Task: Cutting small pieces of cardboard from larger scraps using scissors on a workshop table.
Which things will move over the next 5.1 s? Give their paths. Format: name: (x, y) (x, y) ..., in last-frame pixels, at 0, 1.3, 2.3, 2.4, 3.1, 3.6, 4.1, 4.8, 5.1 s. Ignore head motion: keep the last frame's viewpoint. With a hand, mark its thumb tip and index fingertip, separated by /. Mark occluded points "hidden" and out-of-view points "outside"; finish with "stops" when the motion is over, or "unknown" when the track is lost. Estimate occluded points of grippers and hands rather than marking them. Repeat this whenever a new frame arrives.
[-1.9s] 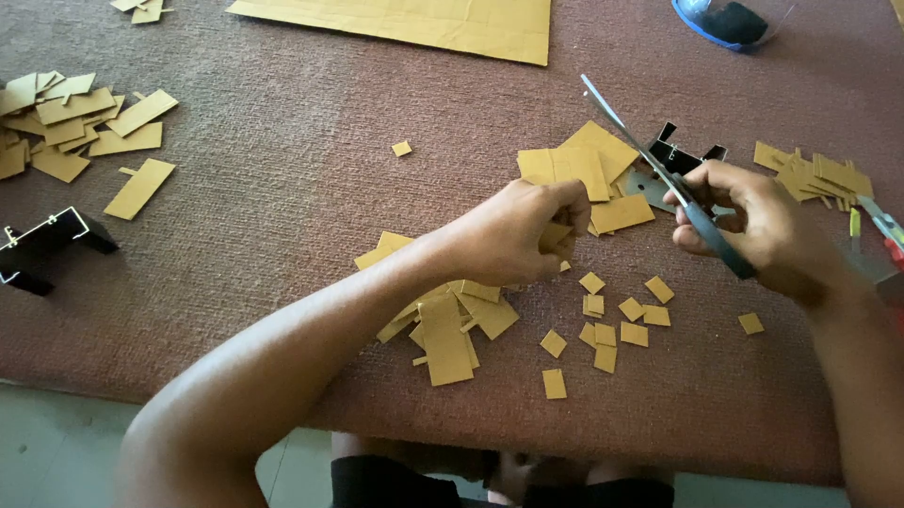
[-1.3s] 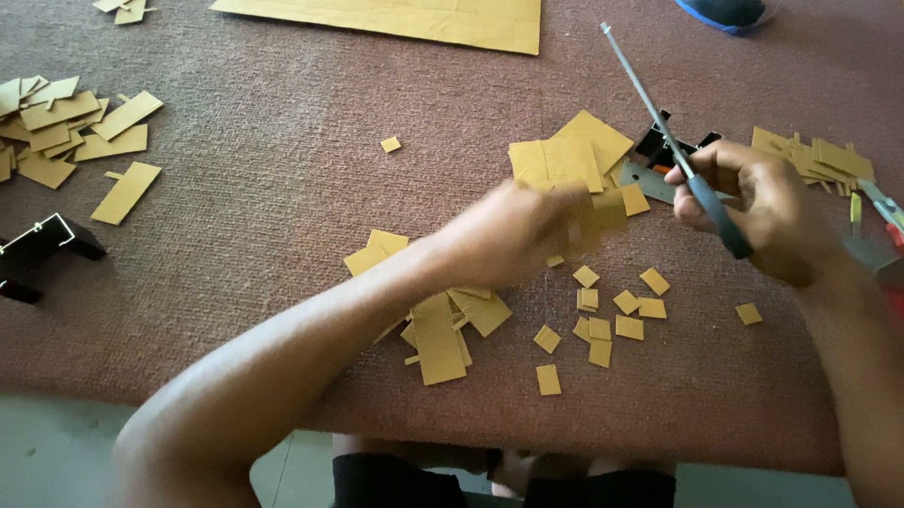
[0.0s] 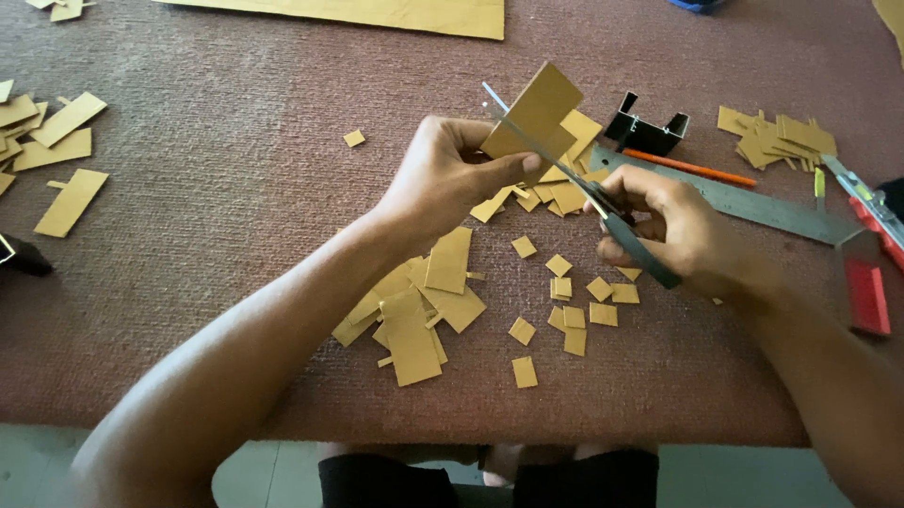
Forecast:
notched cardboard piece: (535, 116) (537, 112) (542, 108) (542, 104) (546, 105) (549, 106) (555, 120) (546, 103) (551, 110)
left hand: (550, 161)/(541, 164) (538, 154)/(542, 160) (542, 151)/(546, 165) (539, 147)/(544, 157) (528, 133)/(529, 168) (517, 126)/(523, 168) (531, 149)/(533, 180) (525, 136)/(523, 170) (530, 141)/(537, 173)

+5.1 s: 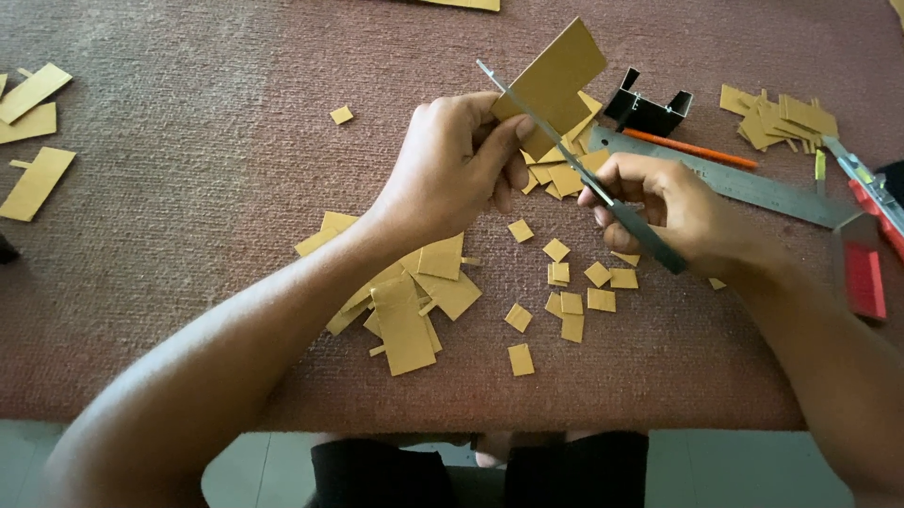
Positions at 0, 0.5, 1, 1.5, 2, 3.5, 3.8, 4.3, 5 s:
notched cardboard piece: (551, 85) (547, 74) (546, 72) (546, 72) (504, 40) (510, 85) (513, 88) stops
left hand: (528, 119)/(535, 154) (524, 111)/(518, 150) (523, 107)/(515, 149) (523, 109)/(514, 151) (501, 72)/(505, 107) (539, 123)/(542, 148) (541, 125)/(544, 150) (542, 129)/(543, 160) (538, 131)/(539, 160)
right hand: (597, 239)/(583, 212) (591, 229)/(580, 215) (586, 232)/(581, 216) (582, 233)/(580, 216) (579, 235)/(575, 206) (583, 226)/(572, 201) stops

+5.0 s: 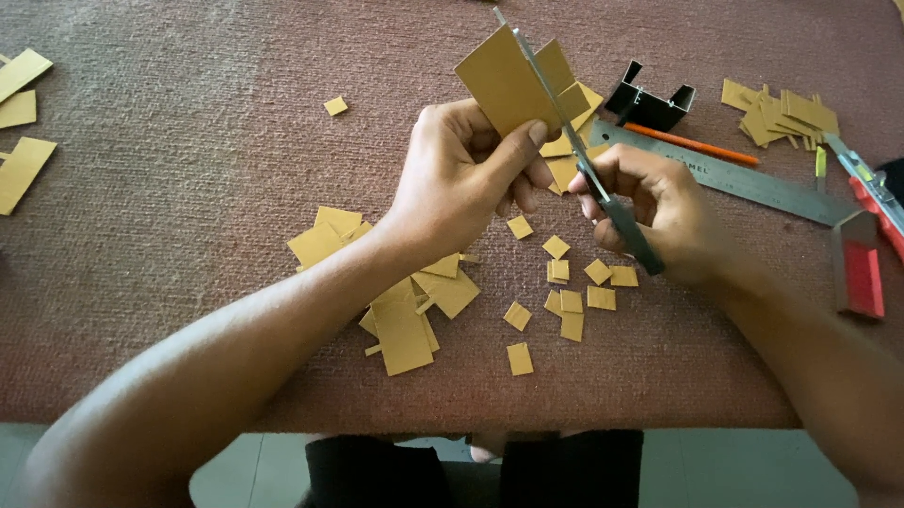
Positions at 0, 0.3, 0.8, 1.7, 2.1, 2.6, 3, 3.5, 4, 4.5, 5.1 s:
black-handled scissors: (586, 165) (585, 162) (579, 160) (582, 158) (604, 141) (604, 134) (678, 130) (623, 134) (606, 160) (589, 165) (601, 166)
notched cardboard piece: (517, 86) (513, 81) (523, 97) (531, 105) (505, 74) (516, 85) (580, 174) (534, 92) (534, 71) (543, 92) (549, 123)
small cardboard square: hidden hidden hidden hidden hidden hidden hidden (554, 234) (574, 233) stops
left hand: (542, 125)/(544, 156) (542, 122)/(545, 144) (551, 138)/(551, 168) (559, 149)/(564, 171) (529, 105)/(534, 133) (543, 118)/(534, 144) (597, 209)/(595, 227) (530, 104)/(548, 84) (504, 73)/(544, 32) (538, 130)/(516, 122) (531, 130)/(527, 141)
right hand: (588, 225)/(573, 199) (582, 225)/(571, 197) (585, 227)/(570, 199) (580, 241)/(575, 191) (604, 219)/(583, 174) (583, 209)/(588, 169) (603, 216)/(608, 179) (581, 215)/(591, 190) (609, 218)/(578, 195) (578, 214)/(578, 198) (603, 224)/(583, 193)

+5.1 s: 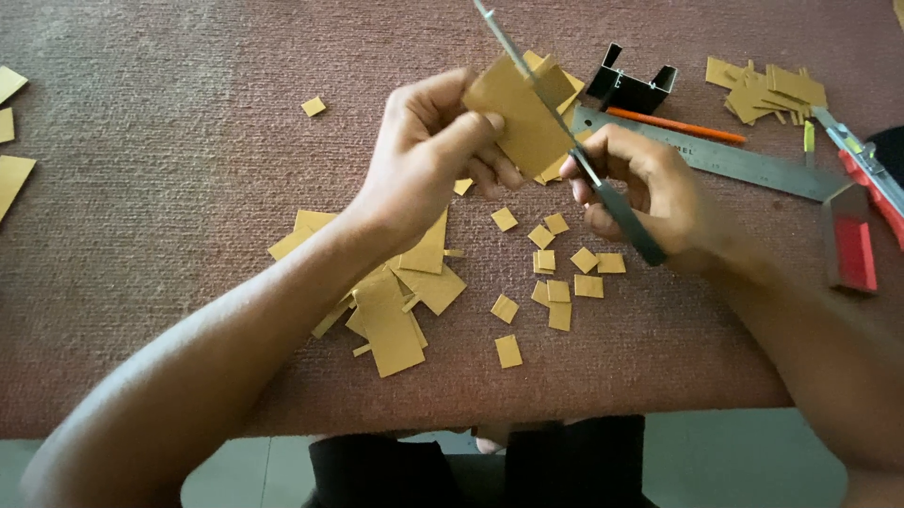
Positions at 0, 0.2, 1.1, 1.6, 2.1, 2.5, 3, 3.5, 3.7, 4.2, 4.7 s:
black-handled scissors: (578, 152) (580, 150) (577, 163) (580, 170) (578, 146) (694, 84) (680, 90) (710, 91) (664, 88) (728, 71) (646, 67)
notched cardboard piece: (520, 113) (529, 124) (531, 138) (535, 145) (523, 118) (567, 158) (583, 231) (563, 183) (529, 114) (510, 97) (368, 231)
small cardboard square: hidden hidden hidden hidden hidden hidden (594, 191) (611, 193) (542, 214) (561, 259) (561, 259)
left hand: (502, 121)/(500, 132) (508, 131)/(523, 140) (515, 138)/(521, 160) (522, 146)/(521, 171) (505, 120)/(509, 138) (549, 163)/(540, 208) (558, 236)/(588, 232) (543, 157)/(553, 189) (514, 106)/(514, 132) (492, 83)/(503, 85) (394, 105)/(421, 79)
right hand: (582, 212)/(563, 181) (586, 212)/(563, 183) (577, 216)/(568, 190) (575, 215)/(560, 186) (590, 214)/(565, 175) (621, 183)/(606, 125) (597, 193)/(599, 153) (626, 206)/(626, 174) (597, 178)/(611, 135) (641, 139)/(651, 106) (607, 128)/(652, 100)

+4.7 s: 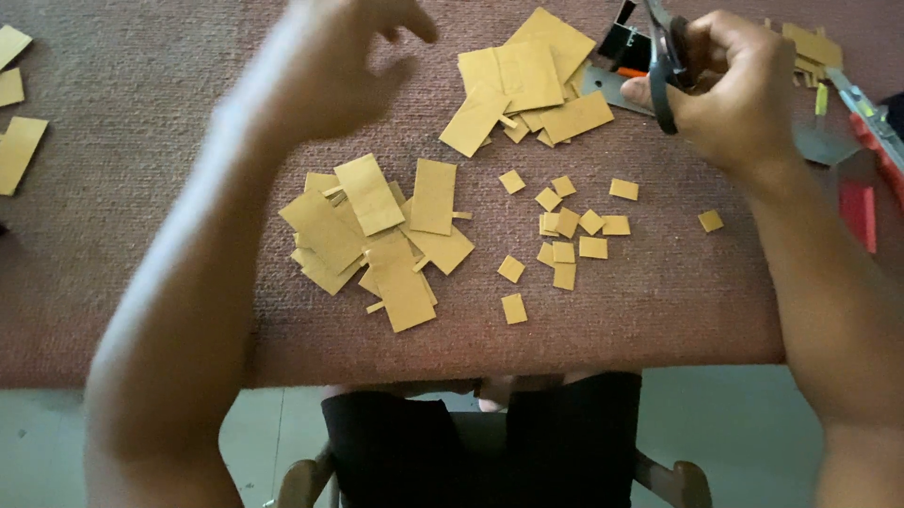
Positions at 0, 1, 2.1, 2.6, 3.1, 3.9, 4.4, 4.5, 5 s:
black-handled scissors: (660, 25) (657, 49) (584, 124) (584, 124) (584, 124) (580, 145) (670, 71) (644, 76) (612, 122)
large pencil-marked cardboard rectangle: (510, 78) (525, 72) (485, 54) (487, 62) (484, 59) (499, 10) outside outside (536, 26)
left hand: (405, 65)/(431, 38) (491, 118)/(504, 62) (461, 87)/(458, 26) (460, 88)/(453, 46) (457, 84)/(458, 48) (470, 29)/(468, 27) (462, 9)/outside (470, 16)/outside (527, 85)/(534, 66)
right hand: (617, 91)/(664, 61) (628, 90)/(660, 74) (703, 471)/(703, 507) outside (670, 501)/outside (623, 206)/(631, 130) (735, 81)/(682, 80) (688, 120)/(660, 95) (624, 197)/(621, 153)

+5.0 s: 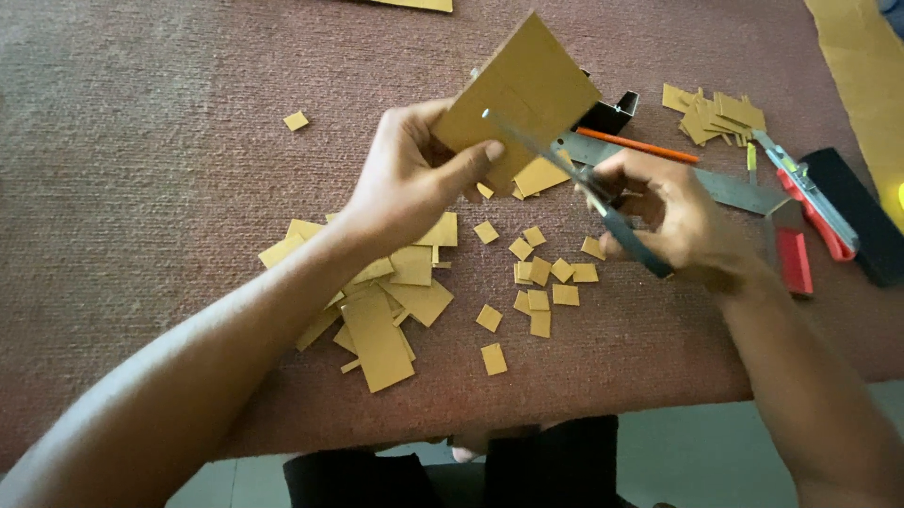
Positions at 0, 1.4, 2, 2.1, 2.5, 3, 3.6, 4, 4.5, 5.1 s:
black-handled scissors: (579, 179) (567, 192) (555, 193) (555, 192) (552, 190) (552, 191) (555, 197) (558, 191) (585, 167) (575, 192)
large pencil-marked cardboard rectangle: (516, 103) (520, 113) (530, 132) (531, 131) (526, 125) (535, 137) (539, 146) (532, 119) (436, 73) (439, 79)
left hand: (504, 149)/(508, 131) (509, 151)/(508, 153) (514, 174)/(514, 176) (515, 174)/(515, 180) (511, 169)/(512, 174) (522, 181)/(524, 186) (522, 189)/(526, 193) (487, 124)/(486, 171) (446, 116)/(430, 56) (453, 107)/(451, 72)
right hand: (595, 247)/(587, 206) (586, 248)/(570, 225) (579, 258)/(561, 226) (578, 258)/(561, 226) (568, 254)/(560, 225) (569, 258)/(555, 224) (563, 259)/(558, 228) (578, 256)/(559, 222) (607, 244)/(577, 208) (594, 248)/(570, 219)

